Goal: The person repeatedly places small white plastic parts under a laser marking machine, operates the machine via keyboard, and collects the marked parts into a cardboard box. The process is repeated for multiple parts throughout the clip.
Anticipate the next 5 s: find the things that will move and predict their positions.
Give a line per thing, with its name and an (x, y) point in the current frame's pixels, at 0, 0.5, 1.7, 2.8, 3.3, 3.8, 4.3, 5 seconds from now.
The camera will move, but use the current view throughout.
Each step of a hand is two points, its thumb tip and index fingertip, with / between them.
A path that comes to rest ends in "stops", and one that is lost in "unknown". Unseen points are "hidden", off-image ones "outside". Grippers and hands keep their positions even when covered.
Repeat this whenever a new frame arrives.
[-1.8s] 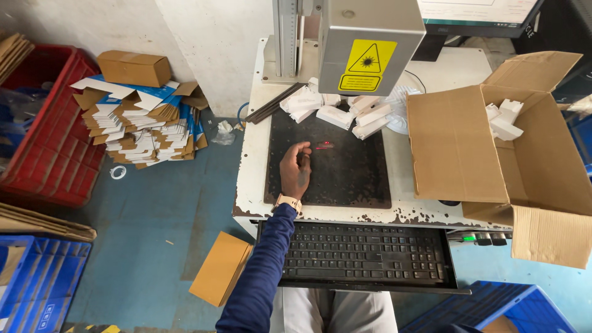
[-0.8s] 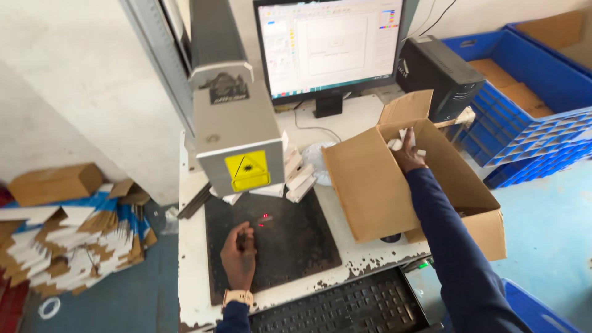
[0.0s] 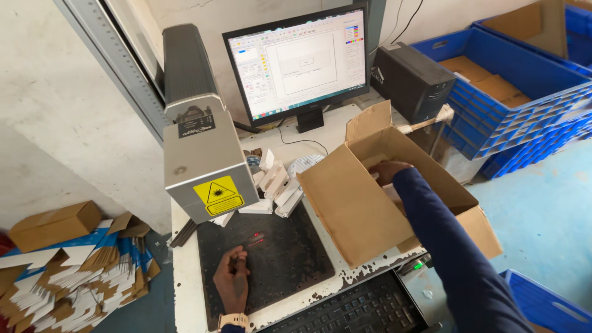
small white plastic part: hidden (396, 186) (256, 231) (253, 234) stops
open cardboard box: (393, 192) (406, 205) (406, 199) stops
left hand: (242, 257)/(241, 248) (239, 256)/(240, 248) (247, 249)/(240, 239) (240, 249)/(235, 243) (233, 255)/(222, 242) (229, 259)/(227, 261) stops
right hand: (373, 190)/(366, 176) (392, 199)/(391, 185) (270, 238)/(273, 223) (271, 239)/(269, 226) (286, 259)/(288, 249) outside/(340, 323) (339, 331)/(343, 319) (340, 332)/(344, 318)

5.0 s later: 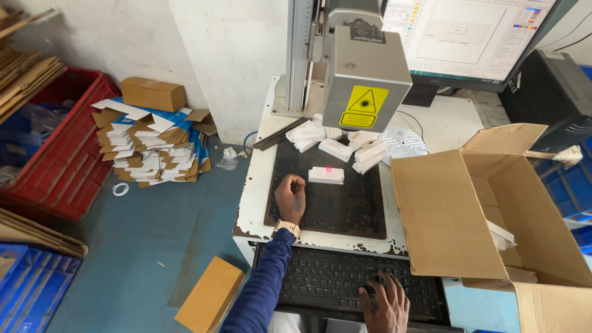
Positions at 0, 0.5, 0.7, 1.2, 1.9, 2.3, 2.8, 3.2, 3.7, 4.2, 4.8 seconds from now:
left hand: (301, 184)/(302, 184) (292, 183)/(292, 174) (294, 183)/(293, 173) (296, 185)/(296, 174) (296, 184)/(299, 175) (298, 184)/(301, 177) (298, 184)/(301, 176) (297, 185)/(301, 177) (299, 184)/(302, 177) (299, 185)/(301, 178) (318, 189)/(315, 171)

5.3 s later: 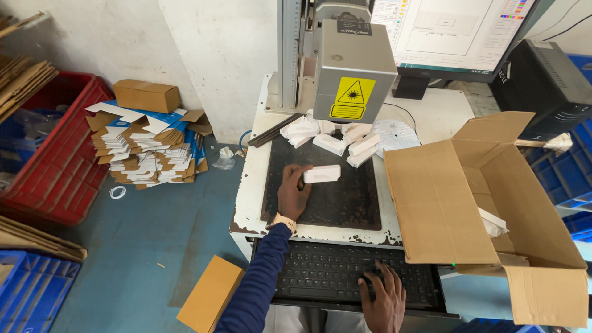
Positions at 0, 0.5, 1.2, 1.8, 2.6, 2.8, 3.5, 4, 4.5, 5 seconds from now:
small white plastic part: (322, 174) (308, 165) (321, 143) (328, 133) stops
small white plastic part: hidden hidden hidden hidden hidden hidden (491, 210) (509, 206) (357, 187) (325, 185)
small white plastic part: hidden hidden hidden hidden hidden hidden (505, 214) (487, 215) (495, 231) (495, 231)
left hand: (310, 187)/(310, 167) (307, 178)/(297, 161) (311, 151)/(304, 140) (313, 164)/(299, 145) (297, 182)/(302, 179) (298, 182)/(303, 178) (298, 181)/(303, 179) (297, 177)/(300, 177) (300, 172)/(301, 169) (322, 184)/(314, 173)
right hand: (361, 282)/(368, 273) (362, 282)/(368, 274) (359, 283)/(363, 279) (355, 283)/(358, 278) (458, 224)/(458, 212) (460, 217)/(460, 209) (483, 225)/(502, 194) (483, 225)/(512, 192) (367, 197)/(365, 179) (323, 194)/(327, 184)

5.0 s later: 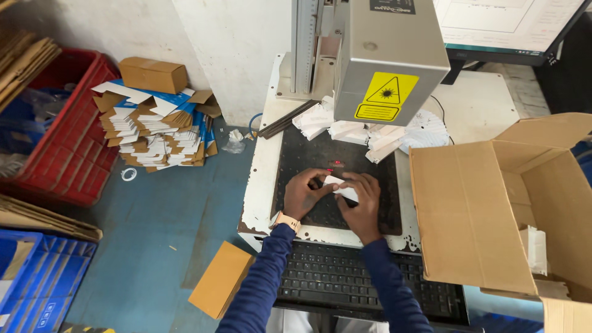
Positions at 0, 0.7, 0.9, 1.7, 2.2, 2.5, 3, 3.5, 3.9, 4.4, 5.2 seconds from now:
small white plastic part: (341, 188) (339, 173) (340, 167) (340, 165) (340, 165) (339, 166) stops
left hand: (338, 188)/(329, 174) (326, 178)/(318, 164) (326, 178)/(319, 164) (324, 176)/(319, 162) (323, 176)/(319, 162) (323, 176)/(318, 162) (322, 176)/(318, 162) (309, 175)/(312, 162) (311, 174)/(313, 161) (312, 175)/(313, 161) (305, 174)/(306, 159)
right hand: (338, 197)/(343, 188) (352, 189)/(357, 180) (351, 189)/(357, 174) (349, 189)/(356, 173) (350, 190)/(357, 173) (349, 190)/(357, 173) (349, 190)/(357, 172) (354, 189)/(364, 171) (353, 189)/(363, 170) (351, 189)/(361, 171) (376, 293)/(387, 285)

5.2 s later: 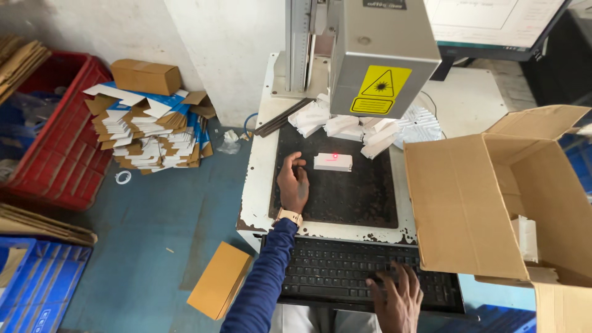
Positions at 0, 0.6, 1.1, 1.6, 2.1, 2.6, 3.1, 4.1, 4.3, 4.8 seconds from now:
right hand: (370, 283)/(381, 274) (371, 284)/(382, 271) (372, 284)/(382, 271) (373, 278)/(385, 264) (378, 250)/(389, 236) stops

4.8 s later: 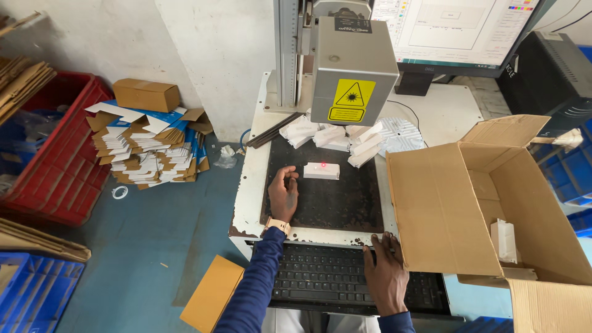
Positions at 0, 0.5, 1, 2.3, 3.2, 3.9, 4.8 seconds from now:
right hand: (365, 250)/(375, 237) (365, 250)/(375, 237) (365, 250)/(375, 237) (365, 250)/(375, 237) (366, 250)/(376, 237) (366, 250)/(376, 237) (325, 189)/(342, 162)

